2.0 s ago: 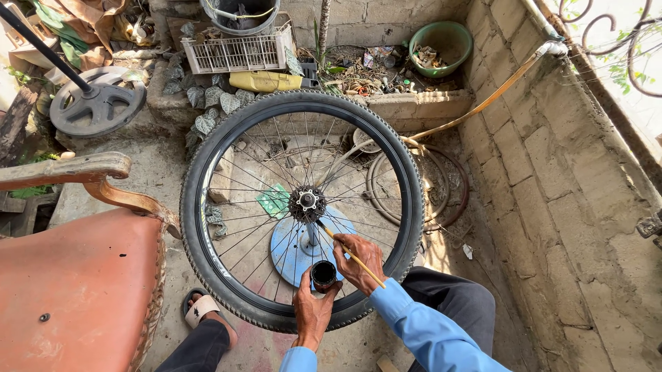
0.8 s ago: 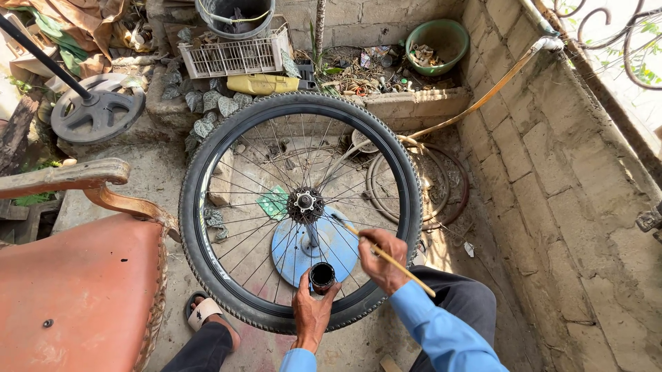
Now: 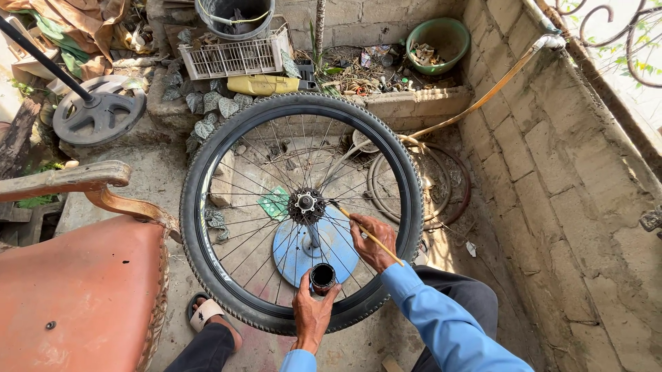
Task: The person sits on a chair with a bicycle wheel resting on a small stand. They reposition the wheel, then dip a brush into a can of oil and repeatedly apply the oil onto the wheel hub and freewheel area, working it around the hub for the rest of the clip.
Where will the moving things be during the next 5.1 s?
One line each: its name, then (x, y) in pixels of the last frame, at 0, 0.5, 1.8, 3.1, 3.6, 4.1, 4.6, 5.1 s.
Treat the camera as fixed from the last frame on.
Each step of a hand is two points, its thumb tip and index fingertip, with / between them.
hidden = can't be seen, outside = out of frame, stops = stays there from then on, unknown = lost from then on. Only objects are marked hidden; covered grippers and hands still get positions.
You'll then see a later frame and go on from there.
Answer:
wooden-handled paintbrush: (367, 234) (363, 237) (359, 236) (368, 231) (381, 228) (381, 225) (393, 226) (385, 219)
small can of dark oil: (322, 278) (322, 278) (323, 279) (328, 283) (335, 287) stops
left hand: (348, 272)/(321, 251) (349, 271)/(319, 252) (348, 273)/(319, 255) (354, 278)/(323, 259) (362, 281)/(331, 263) stops
right hand: (342, 213)/(341, 205) (338, 216)/(338, 207) (331, 213)/(331, 205) (341, 212)/(338, 204) (354, 206)/(350, 201) (354, 207)/(348, 202) (372, 204)/(365, 201) (364, 196)/(355, 195)

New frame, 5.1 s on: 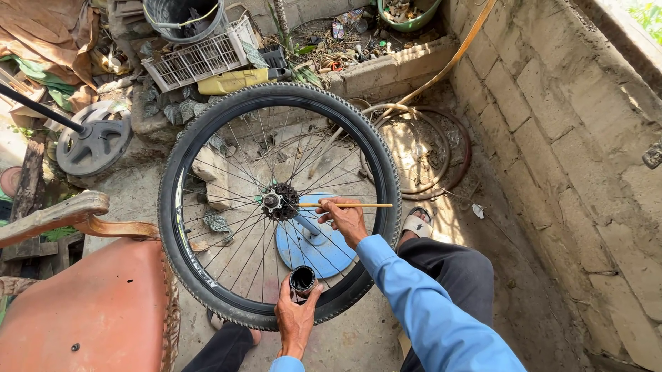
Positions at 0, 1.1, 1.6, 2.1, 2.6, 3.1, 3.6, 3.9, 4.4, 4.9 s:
wooden-handled paintbrush: (340, 205) (340, 209) (323, 219) (327, 217) (326, 218) (337, 242) (301, 242) (297, 243) (337, 256) (383, 301)
small can of dark oil: (302, 282) (300, 281) (300, 281) (301, 281) (302, 281) (299, 283) (288, 285) (280, 287) (277, 295) (281, 307)
left hand: (328, 272)/(298, 255) (327, 271)/(293, 254) (326, 271)/(292, 255) (327, 271)/(294, 255) (328, 272)/(295, 255) (325, 275)/(293, 257) (313, 274)/(288, 256) (304, 275)/(281, 259) (301, 281)/(274, 263) (304, 294)/(272, 272)
right hand: (312, 186)/(307, 186) (310, 185)/(306, 182) (294, 204)/(290, 196) (295, 202)/(294, 195) (297, 205)/(295, 198) (310, 229)/(306, 221) (276, 228)/(273, 218) (267, 231)/(266, 222) (307, 243)/(306, 232) (347, 293)/(344, 289)

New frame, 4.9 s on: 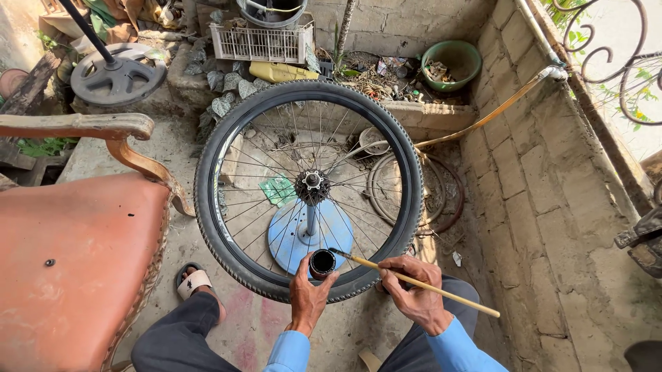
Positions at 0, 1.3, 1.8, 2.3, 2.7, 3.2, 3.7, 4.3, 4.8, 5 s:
wooden-handled paintbrush: (414, 282) (390, 292) (387, 292) (398, 294) (388, 266) (349, 242) (346, 241) (342, 239) (345, 242) (348, 241)
small can of dark oil: (322, 265) (326, 271) (326, 272) (310, 269) (291, 269) stops
left hand: (348, 258)/(319, 233) (352, 266)/(323, 234) (353, 266)/(325, 231) (340, 257)/(314, 237) (322, 252)/(295, 234) (317, 247)/(281, 228) (318, 244)/(280, 225) (320, 247)/(283, 227) (323, 246)/(291, 225) (323, 247)/(289, 226)
right hand: (383, 268)/(379, 265) (363, 284)/(358, 277) (363, 286)/(359, 278) (370, 288)/(367, 278) (367, 251)/(366, 239) (332, 228)/(335, 216) (328, 223)/(331, 212) (326, 220)/(328, 209) (327, 222)/(329, 214) (330, 222)/(332, 213)

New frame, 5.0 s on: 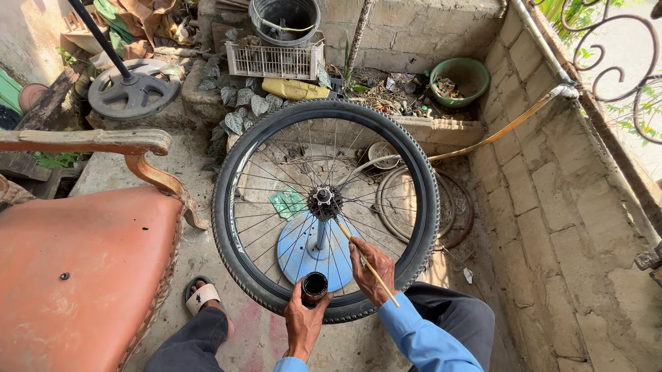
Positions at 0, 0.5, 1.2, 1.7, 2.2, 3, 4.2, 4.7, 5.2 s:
wooden-handled paintbrush: (366, 261) (363, 256) (365, 255) (371, 252) (367, 254) (373, 249) (377, 242) (375, 239) (359, 243)
left hand: (346, 269)/(310, 247) (351, 271)/(320, 247) (348, 274)/(318, 250) (350, 274)/(316, 251) (352, 276)/(321, 251) stops
right hand: (349, 242)/(350, 233) (348, 239)/(349, 230) (350, 241)/(350, 235) (353, 233)/(352, 228) (353, 237)/(351, 233) (356, 238)/(354, 229) (360, 225)/(360, 217) (361, 225)/(361, 217) (343, 227)/(344, 221)

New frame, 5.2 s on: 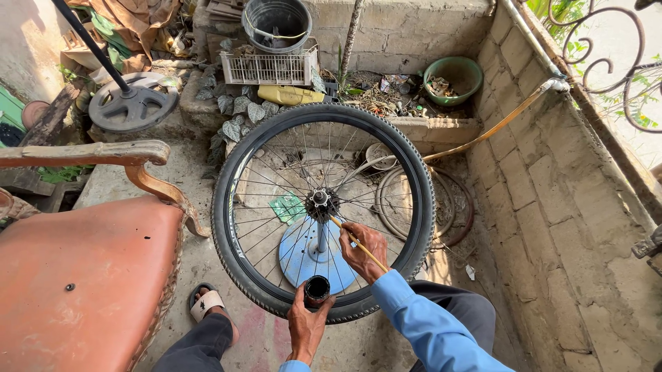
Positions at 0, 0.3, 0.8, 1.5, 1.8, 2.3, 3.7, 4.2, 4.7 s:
wooden-handled paintbrush: (357, 242) (357, 243) (357, 240) (352, 247) (353, 249) (356, 250) (377, 282) (384, 283) (388, 266)
small can of dark oil: (317, 290) (315, 290) (315, 291) (317, 291) (318, 292) (321, 291) (330, 294) (330, 293) (304, 286)
left hand: (349, 272)/(320, 249) (346, 272)/(316, 247) (347, 273)/(316, 249) (349, 275)/(319, 252) (350, 276)/(318, 253) (350, 277)/(321, 253) (357, 287)/(326, 258) (358, 287)/(328, 258) (332, 273)/(301, 254)
right hand: (341, 227)/(342, 221) (340, 228)/(340, 221) (339, 221)/(341, 218) (335, 227)/(338, 222) (336, 229)/(338, 225) (336, 229)/(337, 225) (350, 287)/(349, 280) (356, 287)/(354, 280) (359, 249)/(358, 242)

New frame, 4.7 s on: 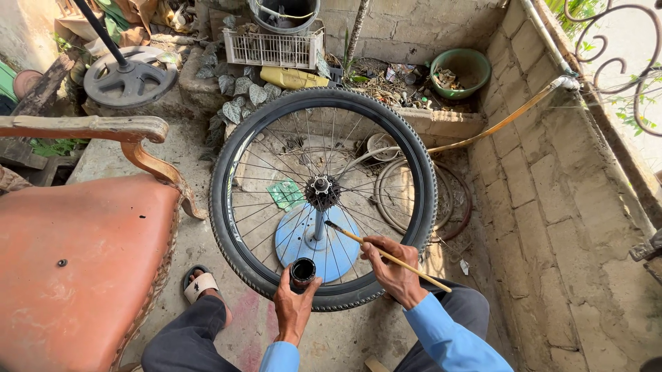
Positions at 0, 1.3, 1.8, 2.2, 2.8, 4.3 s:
wooden-handled paintbrush: (388, 256) (362, 240) (361, 240) (362, 235) (358, 233) (353, 231)
right hand: (359, 238)/(359, 231) (340, 225)/(341, 221) (342, 230)/(342, 224) (341, 221)/(342, 214) (335, 214)/(338, 208) (332, 213)/(334, 208)

